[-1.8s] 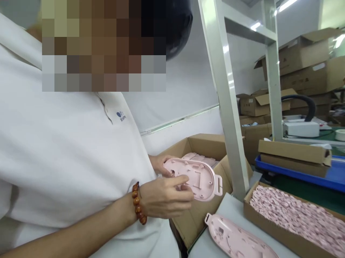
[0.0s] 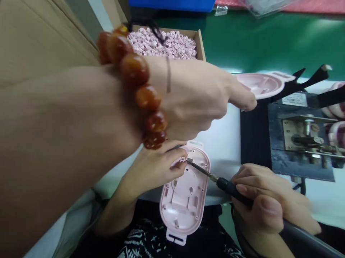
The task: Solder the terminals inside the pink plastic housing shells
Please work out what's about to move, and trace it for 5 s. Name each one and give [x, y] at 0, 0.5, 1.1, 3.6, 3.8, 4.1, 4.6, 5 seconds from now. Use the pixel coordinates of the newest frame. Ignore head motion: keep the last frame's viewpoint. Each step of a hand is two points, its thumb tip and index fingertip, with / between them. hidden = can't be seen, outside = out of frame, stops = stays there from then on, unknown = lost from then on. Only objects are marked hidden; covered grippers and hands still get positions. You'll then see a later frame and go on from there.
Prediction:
black soldering iron: [243, 199] [242, 200] [241, 200] outside outside outside outside [305, 227]
pink plastic housing shell: [185, 191] [185, 191] [184, 192] outside outside stops
pink plastic housing shell: [258, 86] [258, 86] [258, 86] hidden hidden hidden [203, 129] [196, 170]
left hand: [181, 159]/[185, 158] [181, 159]/[185, 159] [181, 159]/[185, 159] outside outside unknown

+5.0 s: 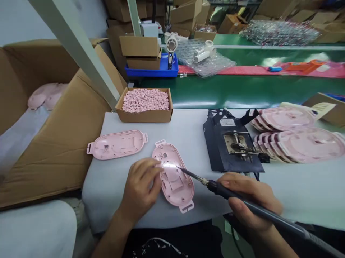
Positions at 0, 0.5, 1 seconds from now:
black soldering iron: [234, 198] [206, 175] [200, 174]
pink plastic housing shell: [173, 174] [174, 188] [176, 191]
left hand: [158, 174]/[164, 171] [164, 167]/[165, 163] [164, 166]/[167, 165]
right hand: [224, 192]/[222, 184] [195, 166]/[197, 171] [194, 165]/[195, 172]

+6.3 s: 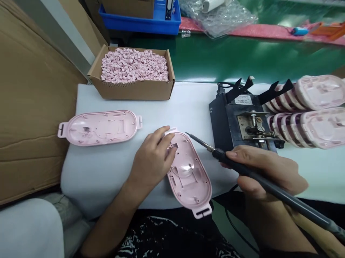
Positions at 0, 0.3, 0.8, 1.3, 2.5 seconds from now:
black soldering iron: [245, 171] [240, 169] [228, 166] [224, 166] [226, 157]
pink plastic housing shell: [187, 171] [184, 179] stops
left hand: [173, 147]/[175, 135] [174, 154]/[176, 153] stops
right hand: [239, 185]/[233, 154] [229, 162]/[233, 162] [220, 157]/[229, 167] [217, 155]/[224, 166] [216, 143]/[224, 156]

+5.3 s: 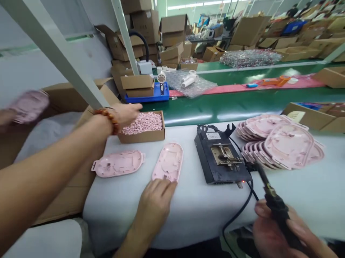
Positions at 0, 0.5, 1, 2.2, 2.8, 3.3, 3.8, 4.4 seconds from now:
black soldering iron: hidden [218, 188] [195, 179] [193, 182] [190, 183] [191, 185] [193, 189] hidden
pink plastic housing shell: [168, 166] [168, 177] [172, 201] [172, 204] [173, 206] stops
left hand: [168, 186]/[177, 181] [150, 192]/[155, 188] [162, 183]/[163, 175] [163, 183]/[166, 178] [164, 184]/[168, 180] stops

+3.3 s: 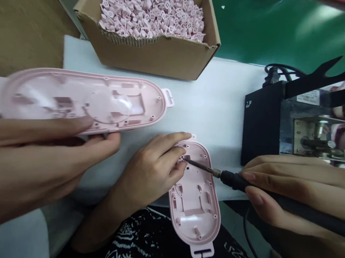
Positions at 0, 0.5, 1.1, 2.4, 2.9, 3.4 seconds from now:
pink plastic housing shell: [194, 192] [195, 193] [196, 195] [261, 196] stops
pink plastic housing shell: [86, 100] [86, 100] [86, 100] [169, 195] hidden hidden
cardboard box of small pink parts: [151, 30] [151, 30] [151, 30] [151, 30] [162, 18] [155, 45]
left hand: [181, 158]/[189, 155] [181, 158]/[189, 156] [182, 160]/[190, 156] [145, 250]/[161, 236] [132, 36]/[138, 47] [135, 100]/[145, 97]
right hand: [245, 182]/[246, 187] [239, 186]/[248, 194] unknown

